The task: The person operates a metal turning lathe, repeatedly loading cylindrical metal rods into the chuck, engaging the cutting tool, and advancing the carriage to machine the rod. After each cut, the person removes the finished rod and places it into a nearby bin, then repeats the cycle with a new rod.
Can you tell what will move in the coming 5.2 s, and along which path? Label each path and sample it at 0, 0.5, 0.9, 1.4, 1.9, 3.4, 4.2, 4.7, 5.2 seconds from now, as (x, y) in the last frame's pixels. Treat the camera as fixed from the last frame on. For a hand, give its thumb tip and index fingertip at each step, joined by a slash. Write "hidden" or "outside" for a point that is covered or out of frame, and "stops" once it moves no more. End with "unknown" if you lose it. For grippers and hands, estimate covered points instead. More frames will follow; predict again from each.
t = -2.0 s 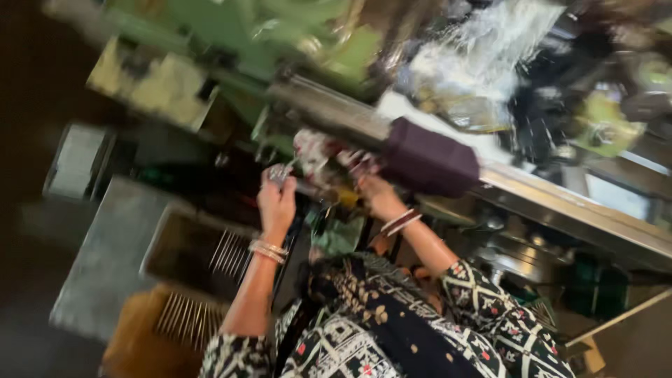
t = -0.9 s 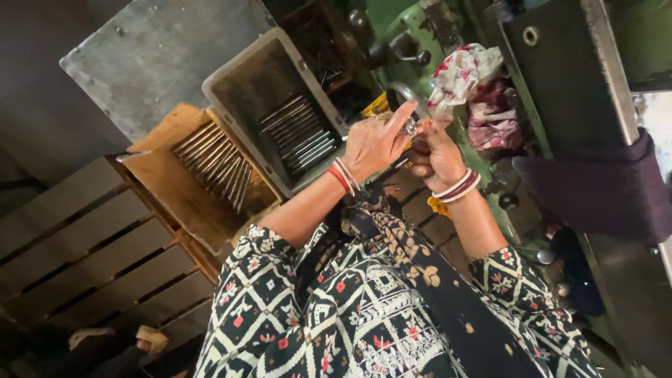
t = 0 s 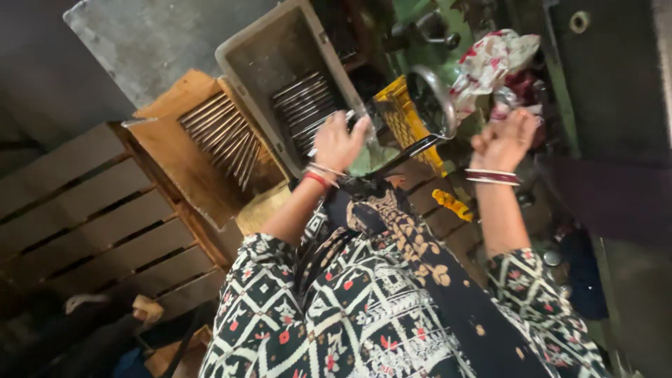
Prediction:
steel rod: hidden hidden hidden (280, 124) (449, 147) (409, 90) (550, 126) outside outside
steel ring drive dog: (506, 101) (533, 121) (526, 111) (482, 105) (477, 106) (406, 88) (545, 122) outside outside
small hex key: hidden hidden hidden (477, 159) hidden (596, 234) outside outside hidden
left hand: (367, 131)/(362, 119) (246, 143)/(241, 134) (254, 173)/(255, 174) (279, 87)/(286, 96) (486, 118)/(492, 97) (449, 84)/(418, 91) (600, 124)/(565, 130) outside outside
right hand: (519, 109)/(514, 115) (543, 133)/(537, 136) (540, 124)/(533, 126) (491, 118)/(483, 126) (486, 118)/(470, 131) (586, 235)/(579, 232) outside outside outside

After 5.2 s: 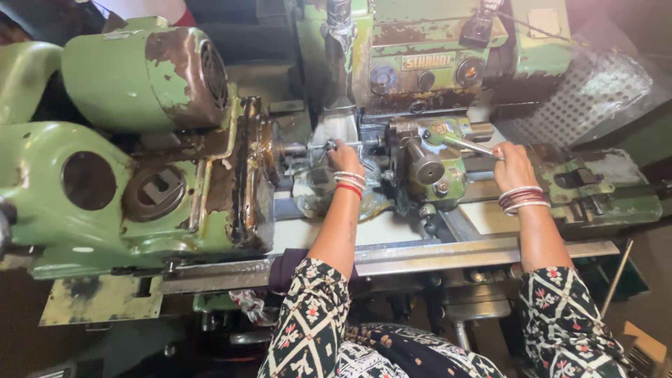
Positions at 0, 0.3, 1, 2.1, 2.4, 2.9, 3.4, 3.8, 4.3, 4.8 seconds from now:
steel rod: (349, 153) (348, 154) (350, 149) (331, 143) (331, 147) (327, 145) (341, 142) (339, 144) (339, 144) hidden
steel rod: (352, 144) (352, 144) (352, 144) (346, 158) (344, 162) (343, 160) (340, 159) (341, 159) (357, 152) (161, 346)
steel ring drive dog: (331, 146) (326, 142) (323, 140) (316, 143) (313, 148) (312, 147) (309, 151) (311, 150) (311, 150) hidden
steel ring drive dog: (309, 148) (309, 148) (309, 148) hidden hidden hidden hidden hidden hidden (172, 334)
left hand: (334, 134)/(340, 143) (328, 132)/(336, 135) (328, 134)/(332, 136) (320, 130)/(324, 133) (317, 135)/(327, 142) (312, 136)/(319, 137) (308, 136)/(319, 137) (354, 148)/(349, 147) (365, 157)/(348, 145) (175, 325)/(165, 331)
right hand: (499, 158)/(495, 151) (499, 161)/(495, 153) (500, 159)/(497, 151) (495, 164)/(495, 163) (503, 152)/(501, 146) (504, 153)/(501, 145) (494, 169)/(493, 159) (667, 212)/(665, 202) (530, 273)/(535, 272) (366, 319)/(366, 318)

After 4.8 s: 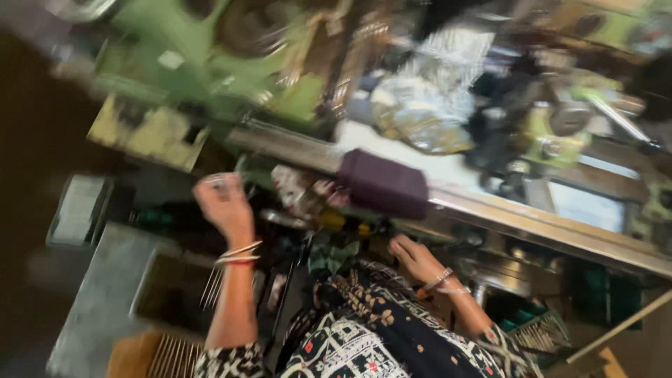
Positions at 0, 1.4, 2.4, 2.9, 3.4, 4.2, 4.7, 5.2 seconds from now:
steel rod: (219, 187) (245, 271) hidden hidden hidden hidden hidden hidden
steel rod: hidden hidden (190, 368) (252, 259) (277, 266) (265, 262) (231, 250) (263, 238)
steel ring drive dog: (219, 184) (324, 197) (349, 200) (285, 219) (278, 229) (294, 256) (232, 249) (263, 237)
small hex key: hidden hidden (359, 208) (314, 255) hidden hidden (380, 246) (505, 228)
left hand: (229, 175)/(219, 178) (255, 269)/(253, 270) (193, 365)/(193, 362) (253, 261)/(250, 244) (282, 237)/(283, 220) (308, 251)/(293, 255) (253, 233)/(234, 253) (282, 220)/(264, 239)
right hand: (397, 247)/(395, 246) (335, 205)/(337, 205) (362, 205)/(361, 209) (300, 224)/(298, 233) (300, 232)/(300, 228) (309, 242)/(322, 266) (373, 246)/(371, 250) (497, 229)/(489, 230)

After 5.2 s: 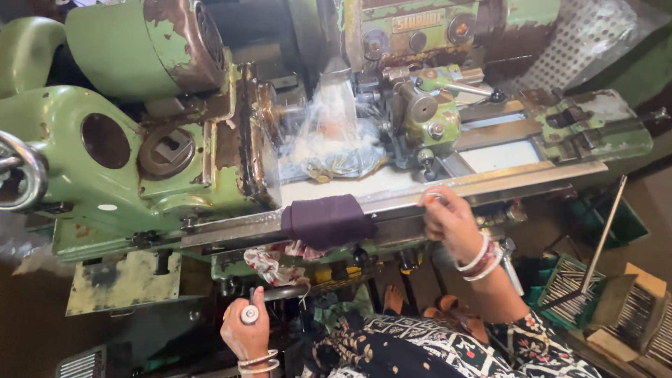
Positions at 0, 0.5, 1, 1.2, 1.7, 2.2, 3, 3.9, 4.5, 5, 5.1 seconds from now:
steel rod: hidden (351, 95) (351, 95) (351, 95) (351, 95) (351, 95) (351, 95) (351, 100) (346, 111) stops
steel rod: (249, 314) (303, 243) (349, 111) (357, 110) (351, 109) (342, 106) (349, 105) (349, 96) (338, 102) (339, 97) (340, 97)
steel ring drive dog: (249, 314) (299, 247) (325, 84) (331, 97) (323, 103) (320, 101) (321, 98) (324, 95) (314, 105) stops
small hex key: (435, 196) (543, 158) (560, 75) (532, 69) hidden hidden hidden hidden hidden hidden hidden
left hand: (259, 289)/(250, 315) (309, 224)/(296, 245) (343, 71)/(345, 84) (341, 82)/(345, 87) (329, 92)/(335, 97) (323, 87)/(326, 97) (323, 88)/(323, 98) (327, 82)/(332, 88) (313, 92)/(318, 103) (309, 90)/(319, 92) (307, 90)/(318, 92)
right hand: (430, 201)/(425, 205) (534, 156)/(530, 160) (548, 72)/(546, 72) (530, 65)/(526, 62) (493, 103)/(486, 89) (492, 94)/(487, 87) (493, 93)/(490, 83) (491, 88)/(488, 87) (492, 82)/(494, 80) (482, 96)/(490, 100) (482, 98)/(488, 101)

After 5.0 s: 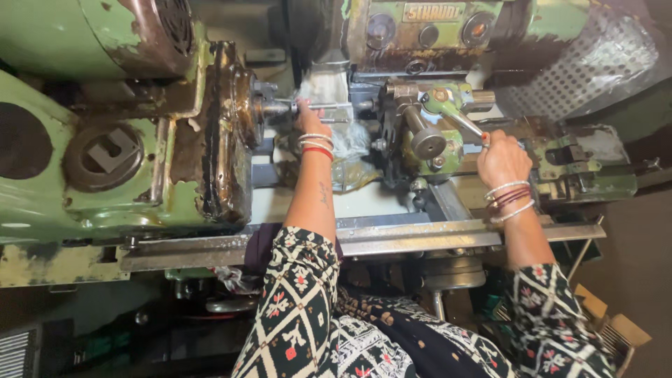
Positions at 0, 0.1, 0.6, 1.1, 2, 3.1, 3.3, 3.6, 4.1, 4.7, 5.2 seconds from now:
steel rod: (330, 121) (331, 122) (330, 124) (328, 124) (260, 159) outside outside (178, 363) outside hidden hidden
steel rod: (328, 106) (329, 106) (332, 107) (335, 108) (338, 133) stops
steel ring drive dog: hidden hidden hidden hidden (271, 152) (182, 368) (187, 366) (183, 356) (246, 256) (232, 260) (214, 272)
tailstock lever with black knob: (464, 122) (464, 121) (464, 126) (480, 120) (473, 116) stops
left hand: (293, 90)/(305, 92) (292, 90)/(304, 92) (293, 94)/(304, 96) (293, 92)/(302, 94) (276, 162)/(250, 144) (196, 365)/(176, 361) (196, 355)/(173, 356) (182, 357)/(177, 354) outside outside outside
right hand: (487, 136)/(494, 141) (486, 140)/(493, 143) (491, 145)/(493, 142) (522, 135)/(519, 116) (510, 246)/(518, 235) (210, 348)/(212, 358) (213, 333)/(211, 339) (220, 319)/(220, 320) (269, 247)/(270, 248) (250, 248)/(249, 254) (232, 259)/(238, 267)

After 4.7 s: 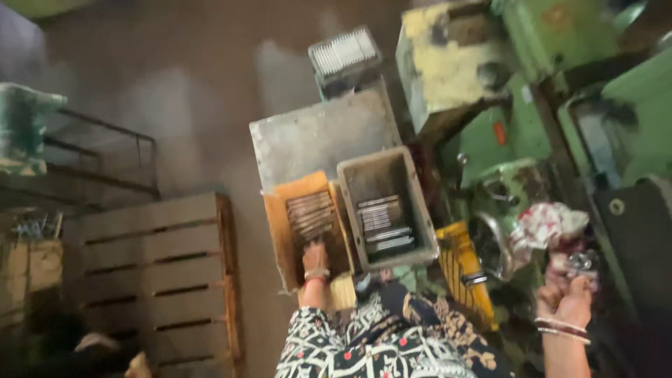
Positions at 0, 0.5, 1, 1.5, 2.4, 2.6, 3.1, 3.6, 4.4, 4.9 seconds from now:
steel rod: hidden hidden (406, 207) (489, 263) (534, 319) (555, 355) (545, 304) outside outside outside
steel ring drive dog: (581, 261) (569, 246) (527, 243) (527, 242) (528, 346) (559, 371) (545, 304) outside outside outside
small hex key: hidden hidden hidden hidden hidden (530, 353) outside outside hidden hidden
left hand: (321, 244)/(320, 239) (331, 249)/(325, 238) (425, 212)/(424, 216) (522, 247)/(528, 237) (561, 366)/(547, 352) outside/(559, 358) (570, 313)/(549, 300) outside outside outside
right hand: (589, 274)/(579, 273) (576, 258)/(568, 266) (540, 236)/(531, 242) (532, 251)/(518, 248) (527, 338)/(509, 364) (548, 361)/(531, 362) outside outside outside outside

